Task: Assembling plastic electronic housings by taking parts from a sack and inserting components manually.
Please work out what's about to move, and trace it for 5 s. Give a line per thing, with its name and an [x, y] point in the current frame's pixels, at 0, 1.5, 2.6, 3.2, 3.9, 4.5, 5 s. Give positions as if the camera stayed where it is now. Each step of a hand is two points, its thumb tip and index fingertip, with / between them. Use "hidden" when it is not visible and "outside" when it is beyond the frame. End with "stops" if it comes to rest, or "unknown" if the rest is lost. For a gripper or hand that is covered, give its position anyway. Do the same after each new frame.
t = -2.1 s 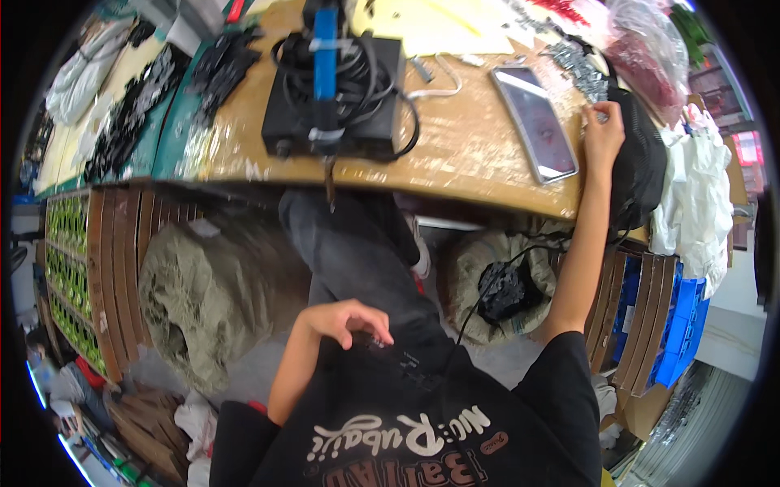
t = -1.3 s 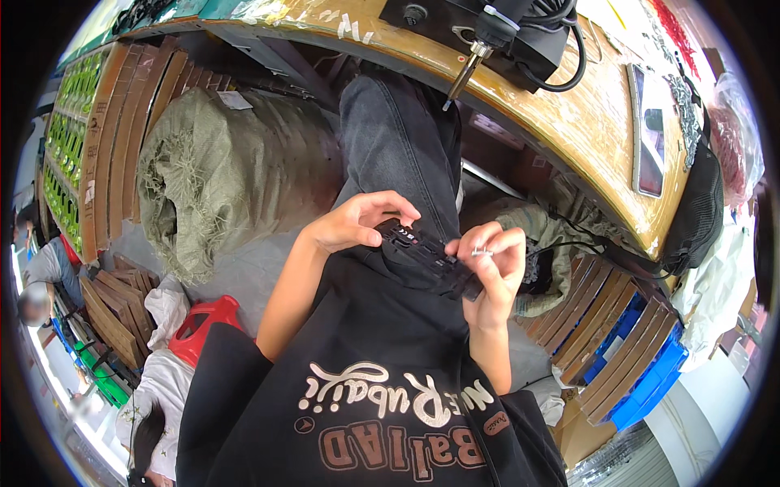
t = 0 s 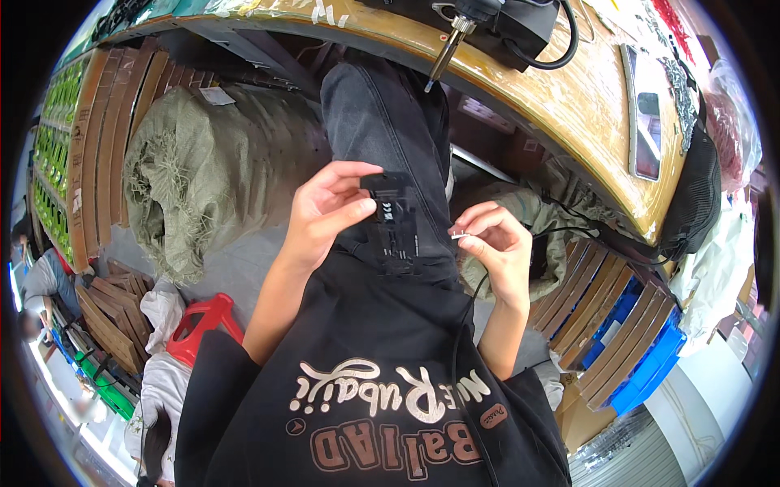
black plastic chassis plate: [395, 224] [416, 236] [374, 280] [382, 209] [400, 171] [404, 172] [401, 166]
small silver insert: [461, 236] [432, 231] [426, 262] [396, 139] hidden hidden hidden
left hand: [371, 206]/[375, 170] [421, 237]/[420, 224] [404, 260]/[422, 265] [390, 179]/[393, 154] [414, 125]/[415, 104] stops
right hand: [459, 242]/[468, 234] [436, 235]/[445, 226] [430, 268]/[435, 255] [442, 228]/[441, 189] [432, 228]/[429, 183] [440, 233]/[435, 184] [432, 222]/[425, 179]

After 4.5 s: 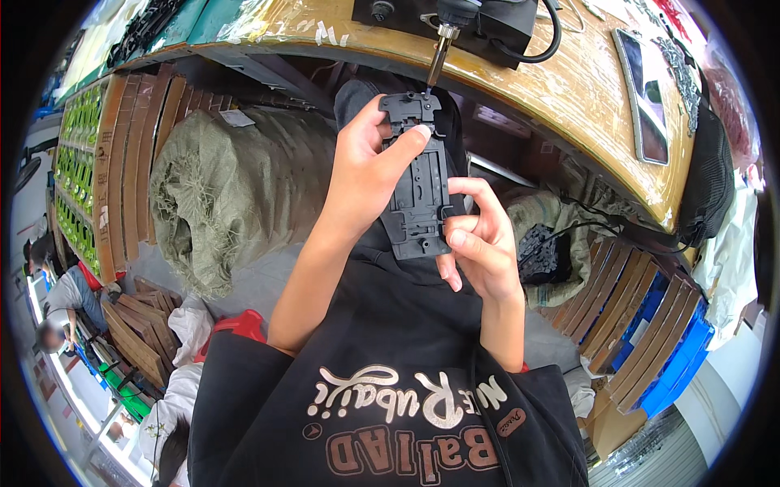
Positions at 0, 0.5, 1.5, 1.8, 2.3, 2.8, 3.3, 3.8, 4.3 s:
black plastic chassis plate: [414, 177] [412, 172] [415, 168] [413, 170] [413, 175] [420, 180] [462, 208] [583, 289] hidden

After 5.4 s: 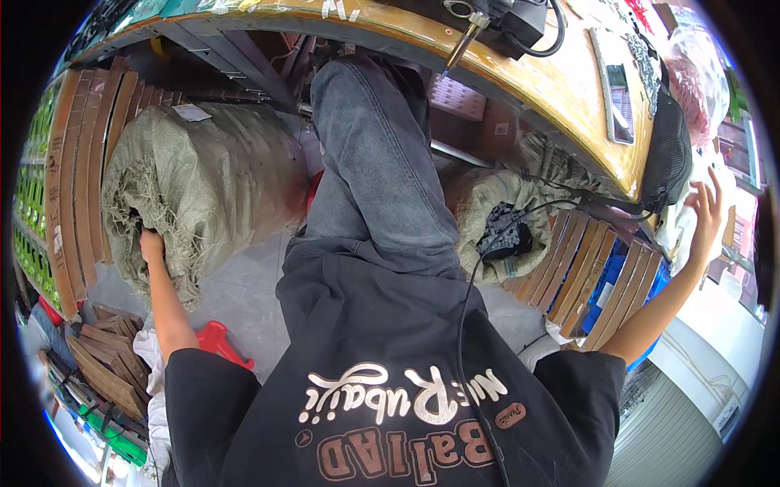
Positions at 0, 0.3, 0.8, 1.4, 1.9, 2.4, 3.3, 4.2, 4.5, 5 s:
black plastic chassis plate: hidden [145, 244] [81, 256] [269, 228] [380, 252] [401, 234] [450, 225] [438, 228] [437, 224] [448, 218]
small silver insert: hidden hidden hidden hidden hidden [656, 121] [472, 200] [462, 212] stops
left hand: [154, 225]/[148, 227] [137, 244]/[131, 236] [81, 261]/[60, 247] [257, 251]/[239, 216] [387, 245]/[375, 234] [407, 230]/[390, 213] [457, 243]/[453, 211] [447, 234]/[446, 215] [444, 228]/[437, 219] [445, 232]/[439, 222]
right hand: [702, 186]/[707, 169] [657, 100]/[656, 82] [636, 76]/[643, 65] [640, 97]/[637, 89] [650, 99]/[652, 93] [661, 134]/[665, 120] [477, 208]/[479, 193] [472, 215]/[474, 208] stops

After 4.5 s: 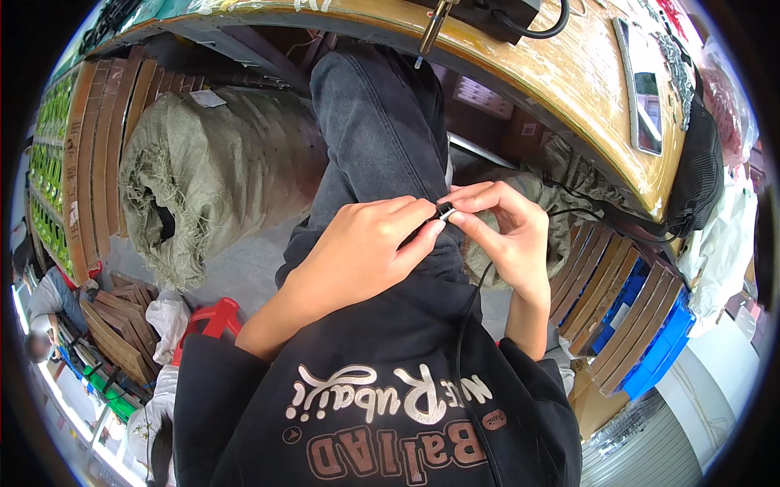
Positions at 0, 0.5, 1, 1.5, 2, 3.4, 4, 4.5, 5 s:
black plastic chassis plate: [423, 225] [436, 220] [436, 220] [436, 222] [451, 253] [374, 258] [392, 150] stops
small silver insert: [447, 214] [449, 219] [445, 222] [445, 225] [463, 256] hidden hidden hidden hidden
left hand: [430, 230]/[425, 219] [431, 235]/[426, 223] [430, 236]/[423, 225] [430, 237]/[425, 228] [436, 268]/[434, 253] [389, 240]/[429, 225] [423, 109]/[407, 84] stops
right hand: [457, 216]/[460, 208] [457, 221]/[460, 213] [456, 224]/[459, 217] [458, 230]/[460, 221] [472, 259]/[479, 252] [449, 220]/[446, 207] [427, 204]/[424, 158] [432, 207]/[431, 158] [424, 203]/[423, 157]

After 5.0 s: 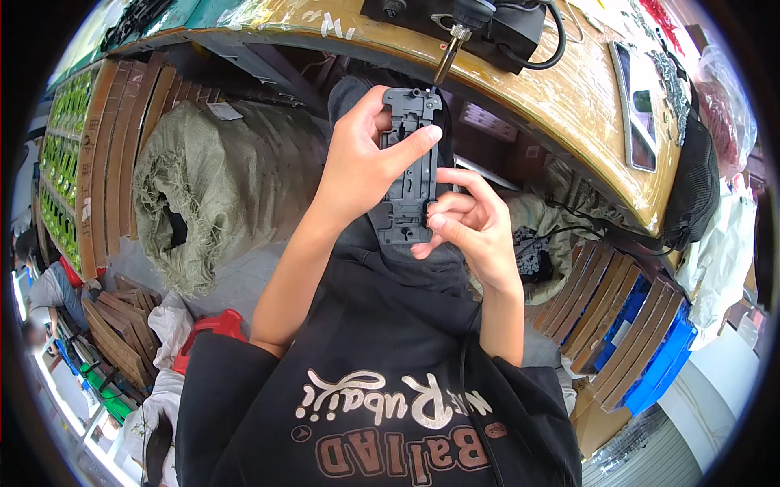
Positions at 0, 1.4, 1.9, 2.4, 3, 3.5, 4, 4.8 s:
black plastic chassis plate: [408, 167] [410, 160] [409, 163] [506, 223] [522, 263] hidden hidden hidden
left hand: [436, 134]/[423, 112] [437, 125]/[425, 101] [437, 128]/[423, 105] [318, 148]/[316, 125] [178, 235]/[179, 236] [185, 206]/[184, 209] [176, 199]/[183, 206] [147, 235]/[149, 241]

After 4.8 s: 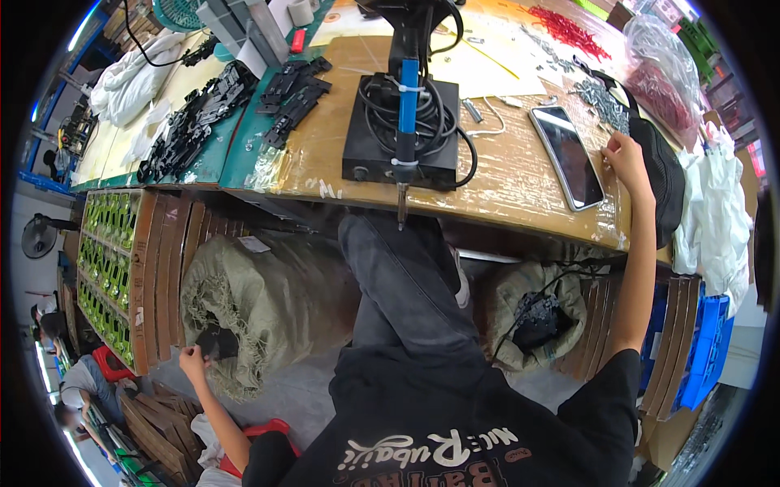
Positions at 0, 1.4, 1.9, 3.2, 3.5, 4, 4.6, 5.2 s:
black plastic chassis plate: [216, 343] [371, 287] [427, 336] [428, 332] [426, 330] [424, 330] [425, 332] [400, 341]
small silver insert: hidden hidden [505, 236] [460, 294] [454, 294] [453, 295] [451, 296] hidden
left hand: [195, 345]/[197, 350] [342, 318]/[343, 309] [418, 357]/[421, 314] [415, 316]/[444, 328] [416, 316]/[443, 328] [418, 321]/[427, 328] [423, 325]/[429, 328] [388, 320]/[424, 317]
right hand: [610, 150]/[614, 150] [570, 127]/[572, 114] [510, 239]/[506, 230] [473, 291]/[472, 272] [469, 289]/[464, 270] [468, 288]/[463, 266] [467, 292]/[458, 274] [449, 314]/[444, 304]

